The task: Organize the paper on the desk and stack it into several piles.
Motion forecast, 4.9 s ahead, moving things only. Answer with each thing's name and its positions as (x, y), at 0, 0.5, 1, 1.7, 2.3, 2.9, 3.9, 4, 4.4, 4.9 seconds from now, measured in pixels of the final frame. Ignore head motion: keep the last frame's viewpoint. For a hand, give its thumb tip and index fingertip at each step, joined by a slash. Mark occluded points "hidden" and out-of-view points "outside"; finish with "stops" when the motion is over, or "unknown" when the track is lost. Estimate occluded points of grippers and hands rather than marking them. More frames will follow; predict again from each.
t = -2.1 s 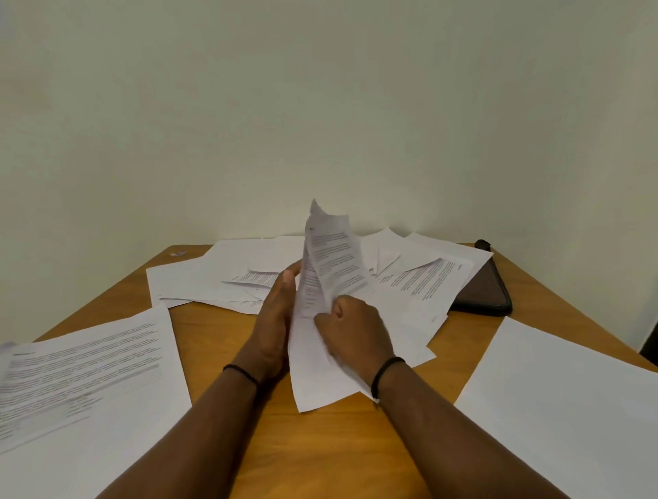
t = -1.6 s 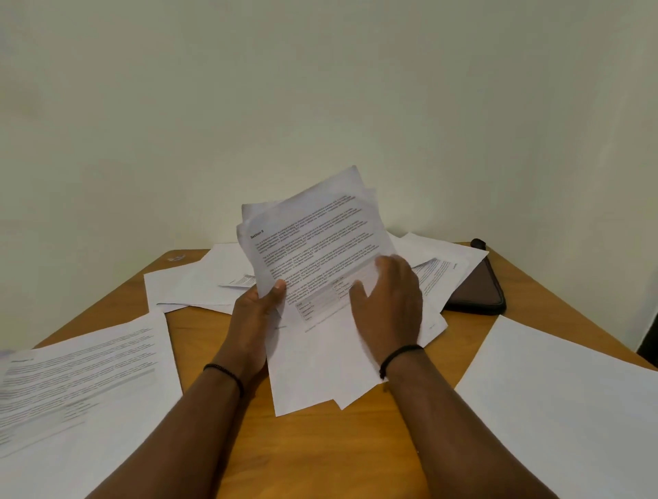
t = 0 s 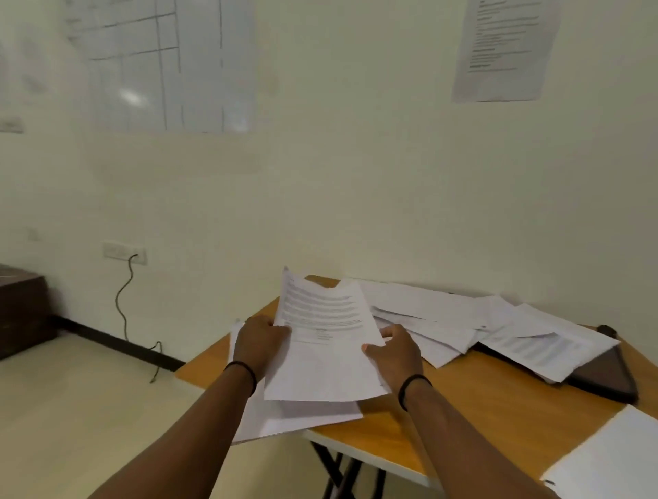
printed paper sheets: (325, 342) (285, 372) stops
stapled printed document: (612, 463) (612, 463) (612, 463) outside (537, 336) (475, 368) (451, 334) (448, 331) (448, 324) (449, 317)
left hand: (285, 333)/(274, 337) (242, 345)/(234, 334) (514, 401)/(491, 412) (625, 470)/(592, 446) (588, 344)/(583, 337) (435, 317)/(443, 337) (425, 333)/(419, 323) (421, 333)/(415, 322) (409, 330)/(405, 323) (472, 331)/(451, 309)
right hand: (367, 344)/(379, 337) (330, 364)/(339, 355) (556, 392)/(576, 416) outside (570, 287)/(554, 298) (539, 342)/(536, 339) (521, 357)/(503, 337) (517, 358)/(496, 332) (500, 367)/(474, 321) (454, 351)/(444, 326)

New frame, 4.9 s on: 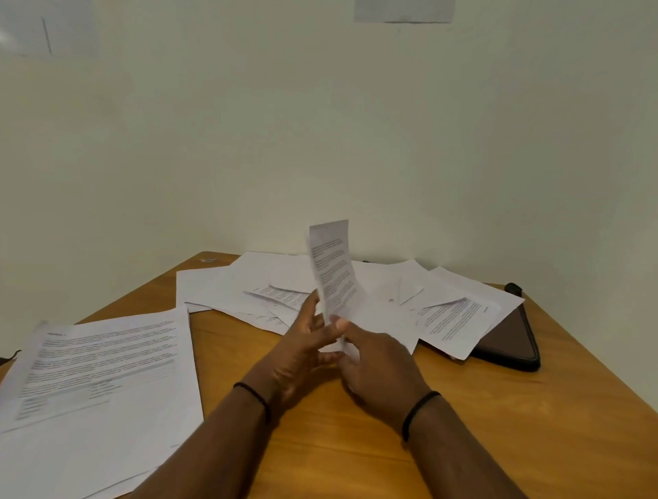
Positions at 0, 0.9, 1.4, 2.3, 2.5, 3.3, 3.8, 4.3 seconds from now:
stapled printed document: (350, 293) (382, 333) (387, 335) (403, 305) (390, 325) (416, 383) hidden hidden
printed paper sheet: hidden (301, 275) (325, 274) (344, 223) (345, 229) (375, 314) (381, 265) (284, 286)
left hand: (355, 318)/(340, 287) (304, 307)/(306, 308) (312, 302)/(316, 275) (289, 231)/(297, 233) (300, 254)/(307, 260) (327, 292)/(329, 289) (332, 265)/(334, 252) (231, 290)/(233, 294)
right hand: (340, 343)/(331, 311) (437, 329)/(447, 306) (435, 334)/(430, 332) (444, 329)/(448, 311) (443, 331)/(442, 311) (410, 298)/(407, 303) (427, 302)/(433, 281) (343, 329)/(357, 314)

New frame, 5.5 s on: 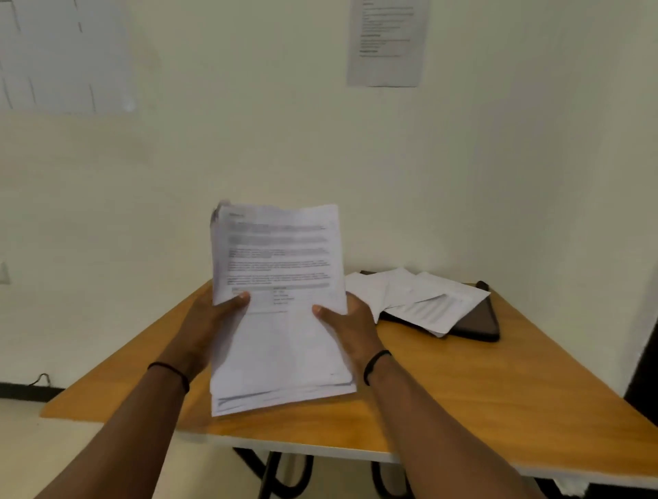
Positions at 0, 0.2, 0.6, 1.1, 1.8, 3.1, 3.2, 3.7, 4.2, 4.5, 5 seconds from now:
thick stack of printed papers: (280, 309) (354, 266) (428, 315) (397, 329) (407, 322) (506, 374) stops
printed paper sheet: (280, 300) (355, 261) (429, 315) (399, 329) (408, 322) (506, 374) stops
printed paper sheet: (340, 290) (340, 290) (340, 290) (340, 290) (340, 290) (340, 290) (340, 290) (330, 289) (325, 284) (320, 298) (306, 323)
dark brown zippered sleeve: (475, 321) (475, 321) (475, 321) (484, 318) (480, 307) stops
left hand: (250, 294)/(254, 273) (333, 268)/(332, 251) (414, 318)/(410, 312) (381, 327)/(385, 320) (386, 317)/(391, 309) (349, 329)/(344, 323) (334, 323)/(331, 316) (307, 312)/(299, 306) (311, 287)/(308, 300) (302, 295)/(300, 290) (270, 311)/(271, 302)
right hand: (313, 309)/(317, 295) (397, 279)/(404, 265) (470, 338)/(473, 322) (470, 334)/(468, 348) (468, 310)/(465, 324) (397, 333)/(388, 335) (379, 330)/(373, 322) (338, 315)/(343, 292) (361, 315)/(355, 308) (319, 310)/(327, 326) (367, 307)/(382, 299)

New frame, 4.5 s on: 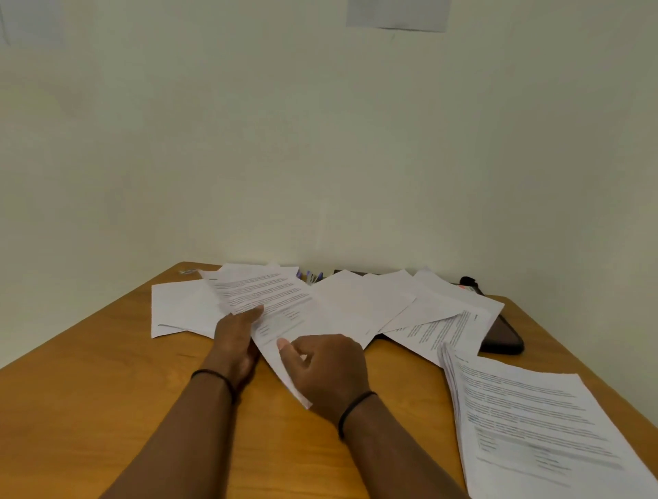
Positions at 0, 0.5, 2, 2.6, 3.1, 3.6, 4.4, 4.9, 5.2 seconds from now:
printed paper sheet: (283, 321) (260, 358) (243, 398) (225, 420) (209, 439) hidden hidden hidden hidden
printed paper sheet: (355, 300) (355, 300) (282, 314) (239, 334) (286, 359) (282, 380) (284, 384) (258, 408) (253, 412)
printed paper sheet: (401, 296) (401, 296) (401, 296) (401, 296) (401, 296) (401, 296) (389, 316) (286, 322) (256, 324)
left hand: (264, 308)/(264, 299) (214, 330)/(218, 316) (220, 296)/(236, 298) unknown
right hand: (281, 337)/(295, 359) (354, 329)/(376, 319) (252, 361)/(264, 352) (325, 321)/(320, 320) (366, 317)/(355, 312) (369, 327)/(365, 316) (400, 323)/(416, 308) (272, 328)/(259, 308) (280, 356)/(262, 340)

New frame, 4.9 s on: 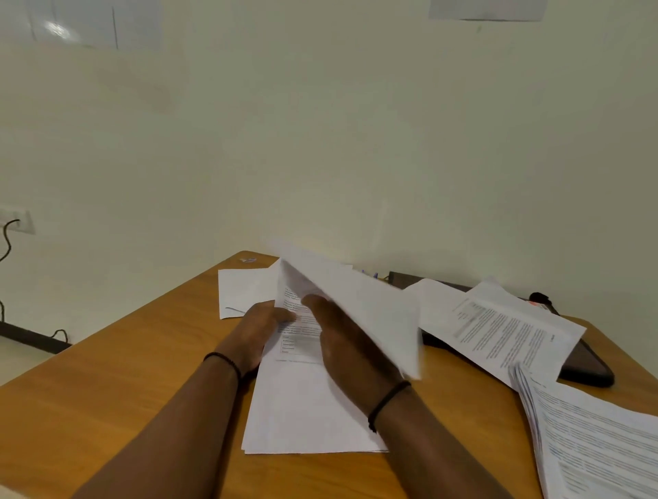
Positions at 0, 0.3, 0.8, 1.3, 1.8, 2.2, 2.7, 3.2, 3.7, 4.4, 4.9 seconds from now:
printed paper sheet: (303, 391) (298, 394) (266, 397) (270, 385) (304, 406) (332, 422) (322, 353) (297, 403) hidden hidden hidden
printed paper sheet: (355, 303) (325, 302) (344, 331) (357, 355) (342, 358) (339, 336) (376, 292) (364, 328) (359, 346) (337, 352) (349, 353)
left hand: (294, 319)/(302, 316) (288, 314)/(291, 317) (285, 298)/(296, 306) (288, 301)/(298, 300) (294, 302)/(299, 304) (284, 301)/(290, 302) (277, 299)/(283, 295) (295, 294)/(305, 295) (310, 304)/(319, 304) (296, 296)/(306, 294) (315, 310)/(323, 301)
right hand: (324, 315)/(313, 295) (329, 344)/(312, 326) (307, 341)/(299, 349) (391, 327)/(420, 314) (402, 334)/(385, 336) (407, 322)/(402, 321) (406, 319)/(413, 326) (324, 332)/(327, 338) (316, 328)/(329, 346) (372, 331)/(371, 317) (392, 334)/(393, 316)

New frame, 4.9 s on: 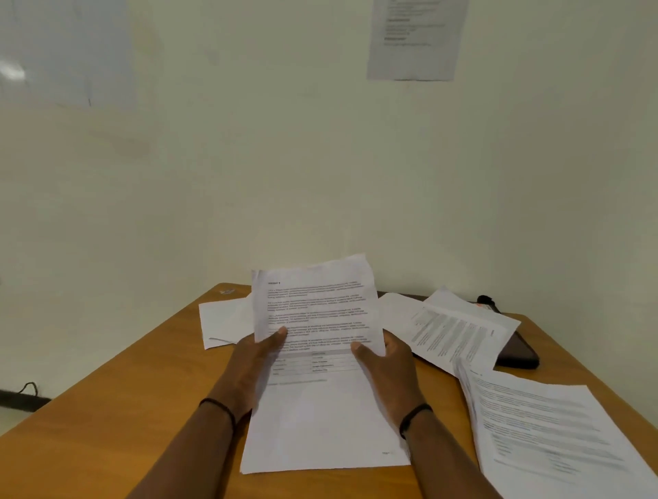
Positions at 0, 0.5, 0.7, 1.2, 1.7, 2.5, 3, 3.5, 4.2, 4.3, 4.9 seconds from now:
printed paper sheet: (321, 365) (371, 322) (409, 327) (522, 456) (544, 467) (552, 427) stops
printed paper sheet: hidden hidden hidden (344, 349) (344, 349) (326, 333) (316, 325) (321, 316) (326, 325) stops
printed paper sheet: (440, 332) (440, 332) (440, 332) (440, 332) (440, 332) (440, 332) (418, 329) (383, 330) (368, 330) (368, 330) (373, 328)
left hand: (288, 331)/(295, 323) (352, 324)/(352, 317) (394, 315)/(394, 308) (464, 408)/(462, 418) (522, 411)/(486, 428) (332, 356)/(324, 358) (309, 323)/(308, 323) (306, 318)/(302, 322) (313, 320)/(305, 322) stops
right hand: (353, 344)/(353, 329) (432, 356)/(433, 333) (494, 355)/(495, 327) (651, 478)/(644, 451) (646, 454)/(646, 442) (385, 355)/(385, 340) (390, 338)/(386, 334) (360, 341)/(348, 342) (392, 334)/(417, 325) (391, 332)/(405, 325) (386, 341)/(387, 334)

